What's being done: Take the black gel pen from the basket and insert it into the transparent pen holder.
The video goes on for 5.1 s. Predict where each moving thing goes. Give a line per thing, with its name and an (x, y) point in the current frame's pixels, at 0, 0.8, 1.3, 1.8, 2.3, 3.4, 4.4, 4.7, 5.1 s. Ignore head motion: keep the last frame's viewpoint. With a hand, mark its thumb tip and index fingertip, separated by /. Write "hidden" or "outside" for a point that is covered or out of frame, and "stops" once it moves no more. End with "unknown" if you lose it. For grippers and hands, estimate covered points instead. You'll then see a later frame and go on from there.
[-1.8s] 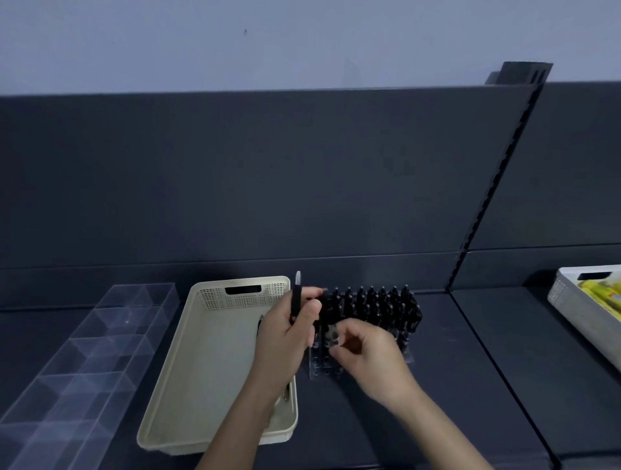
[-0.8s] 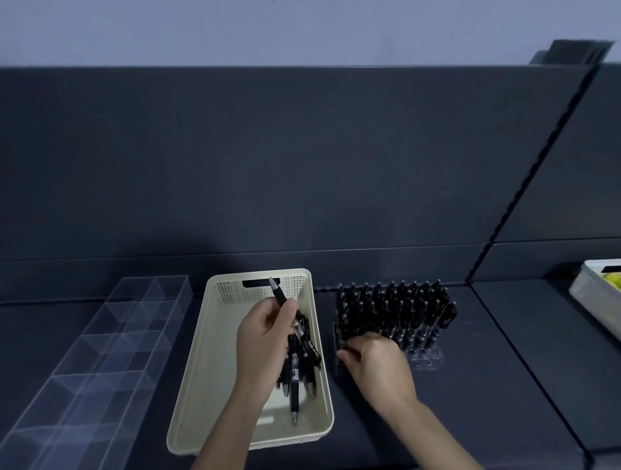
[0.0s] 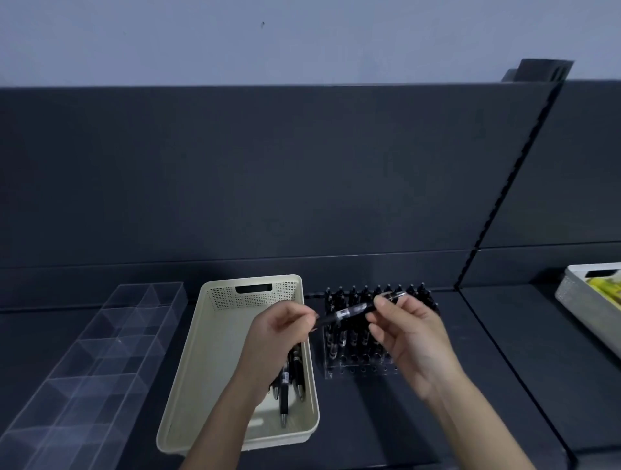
black gel pen: (355, 310) (354, 324) hidden hidden hidden hidden hidden hidden hidden
bunch of black gel pens: (289, 378) (289, 378) (289, 359) (286, 353) (254, 308) (274, 320) (290, 311) (318, 300) (340, 299)
black gel pen: hidden hidden hidden hidden (290, 359) (383, 326) (361, 343) hidden hidden
black gel pen: hidden hidden hidden hidden hidden hidden (307, 292) (346, 296) (382, 324)
left hand: (312, 321)/(317, 322) (286, 336)/(290, 331) (293, 350)/(276, 338) (284, 351)/(273, 349) (274, 311)/(267, 317) (287, 303)/(284, 323) (303, 303)/(302, 307) (337, 303)/(331, 300) (348, 313)/(346, 315)
right hand: (377, 302)/(390, 307) (345, 329)/(351, 318) (359, 300)/(374, 331) (371, 309)/(363, 328) (290, 347)/(291, 350) (376, 329)/(376, 344) (349, 343)/(376, 362) (367, 309)/(362, 291) (395, 330)/(390, 312)

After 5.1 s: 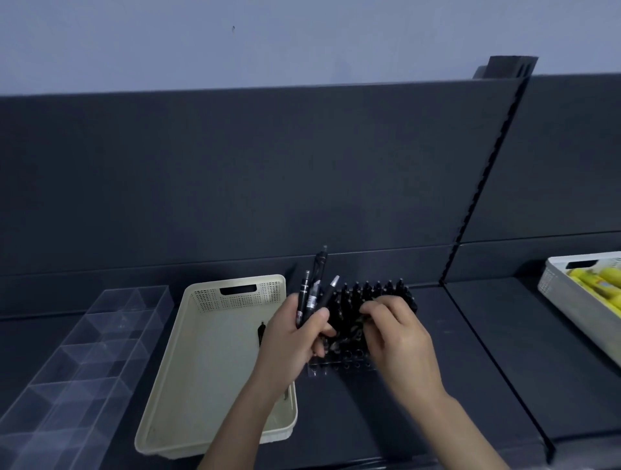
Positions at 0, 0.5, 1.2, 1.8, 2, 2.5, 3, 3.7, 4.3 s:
bunch of black gel pens: (312, 296) (290, 303) (298, 300) (340, 297) (342, 295) (335, 287) (321, 289) (337, 287) (359, 309)
black gel pen: (359, 320) (357, 332) (352, 336) hidden hidden hidden hidden hidden hidden
black gel pen: hidden hidden (319, 308) (382, 310) (378, 316) (387, 320) (363, 340) (366, 339) hidden
left hand: (324, 310)/(322, 311) (301, 315)/(302, 318) (312, 314)/(308, 308) (354, 323)/(347, 318) (355, 320)/(344, 317) (339, 304)/(340, 315) (326, 307)/(325, 319) (337, 304)/(337, 322) (365, 316)/(364, 326)
right hand: (372, 325)/(366, 307) (354, 333)/(366, 351) (351, 331)/(359, 344) (406, 292)/(406, 295) (394, 312)/(390, 294) (388, 332)/(385, 325) (365, 335)/(380, 351) (365, 330)/(375, 342) (420, 293)/(419, 298)

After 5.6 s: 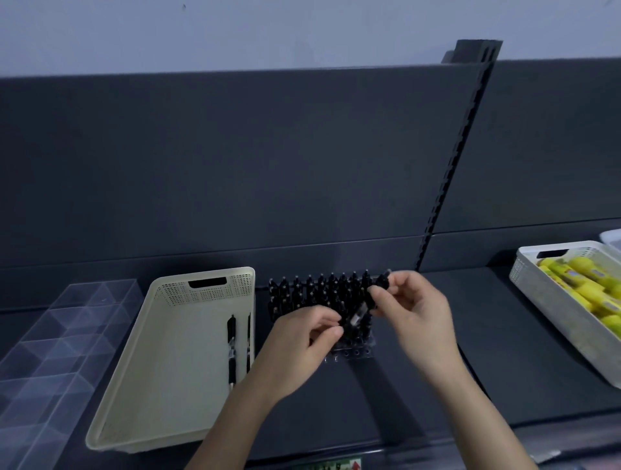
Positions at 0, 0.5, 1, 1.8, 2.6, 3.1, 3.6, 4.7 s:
black gel pen: (367, 303) (355, 310) (346, 319) hidden hidden hidden hidden hidden
black gel pen: (232, 351) (232, 351) (232, 351) (194, 360) (263, 277) (359, 303) (362, 328) hidden
black gel pen: (248, 341) (248, 341) (248, 341) (199, 350) (228, 283) (292, 278) (313, 289) (406, 309)
left hand: (340, 326)/(344, 318) (314, 333)/(320, 326) (237, 330)/(236, 330) (236, 350)/(226, 344) (286, 300)/(292, 284) (314, 299)/(315, 286) (316, 305)/(316, 288) (353, 325)/(355, 310)
right hand: (372, 290)/(380, 292) (351, 311)/(358, 314) (349, 289)/(358, 295) (295, 295)/(289, 288) (305, 283)/(304, 284) (362, 314)/(365, 307) (361, 327)/(366, 328) (398, 298)/(403, 299)

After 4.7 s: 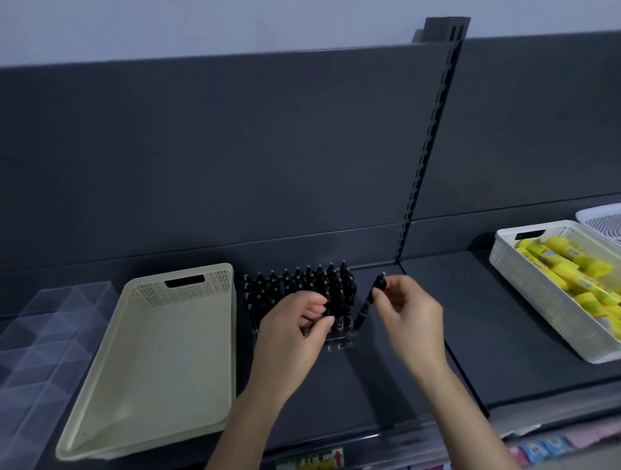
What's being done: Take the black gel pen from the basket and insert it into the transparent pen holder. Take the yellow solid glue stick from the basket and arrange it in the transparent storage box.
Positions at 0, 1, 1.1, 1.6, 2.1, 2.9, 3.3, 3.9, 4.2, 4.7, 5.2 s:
cream plastic basket: (157, 357) (157, 357) (157, 357) (170, 356) (117, 341) outside outside outside outside outside outside
left hand: (329, 318)/(330, 303) (181, 343)/(177, 327) (157, 352)/(152, 332) (108, 373)/(110, 372) (31, 372)/(38, 366) (469, 333)/(480, 328) outside outside outside outside outside
right hand: (375, 289)/(379, 290) (270, 308)/(262, 303) (234, 324)/(224, 317) (226, 361)/(222, 347) (204, 348)/(181, 332) outside outside outside outside outside outside

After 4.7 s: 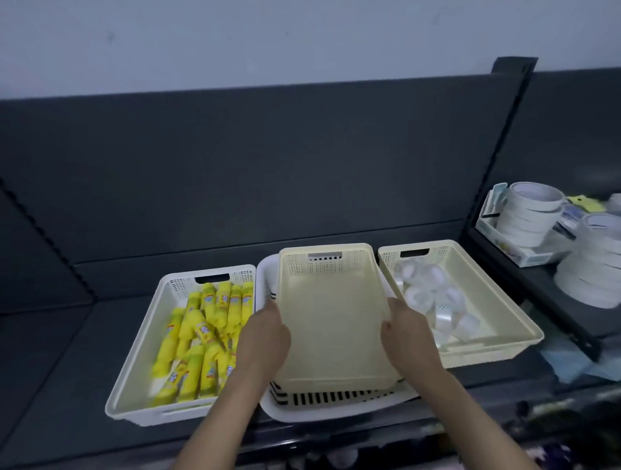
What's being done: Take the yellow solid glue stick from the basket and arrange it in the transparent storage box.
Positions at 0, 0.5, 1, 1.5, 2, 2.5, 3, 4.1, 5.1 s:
cream plastic basket: (332, 318) (319, 321) (319, 321) (319, 321) (319, 321) (319, 321) hidden hidden hidden
white basket of yellow glue sticks: (194, 341) (194, 341) (194, 341) (173, 345) (172, 348) (57, 386) outside outside outside
left hand: (272, 324)/(276, 317) (247, 309)/(250, 302) (148, 337)/(146, 327) (125, 329)/(125, 333) (117, 325)/(114, 338) outside outside outside outside
right hand: (395, 320)/(386, 319) (332, 302)/(328, 280) (244, 307)/(240, 291) (215, 337)/(200, 330) (218, 333)/(215, 332) (121, 337)/(118, 342) outside outside outside

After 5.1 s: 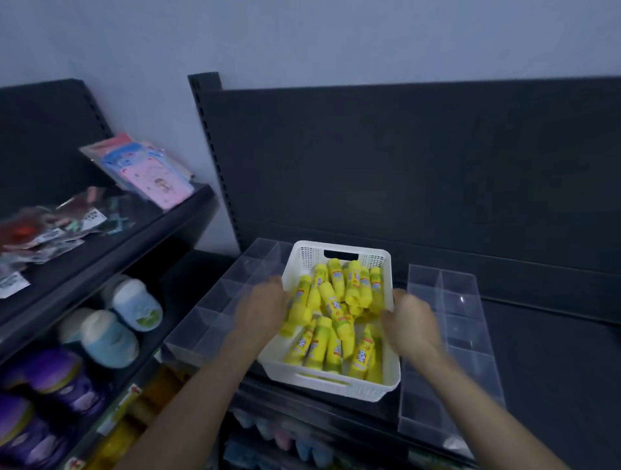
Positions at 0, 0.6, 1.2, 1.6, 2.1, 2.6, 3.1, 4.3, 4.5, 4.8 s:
yellow glue stick: hidden hidden (353, 273) (342, 264) (329, 251) (341, 244) (418, 240) (420, 254) stops
yellow glue stick: hidden hidden hidden (369, 281) (358, 282) (371, 267) (444, 248) (430, 264) stops
left hand: (282, 286)/(275, 288) (291, 293)/(281, 296) (357, 274)/(345, 273) (352, 269)/(350, 257) (340, 247)/(336, 243) (349, 241)/(345, 236) (419, 244)/(418, 233) (366, 255)/(363, 250) (341, 275)/(330, 269) (345, 305)/(342, 272)
right hand: (391, 312)/(388, 312) (378, 309)/(381, 311) (394, 280)/(380, 280) (367, 294)/(361, 280) (364, 306)/(356, 291) (375, 270)/(370, 257) (449, 245)/(449, 228) (403, 258)/(395, 248) (378, 270)/(368, 265) (365, 284)/(357, 283)

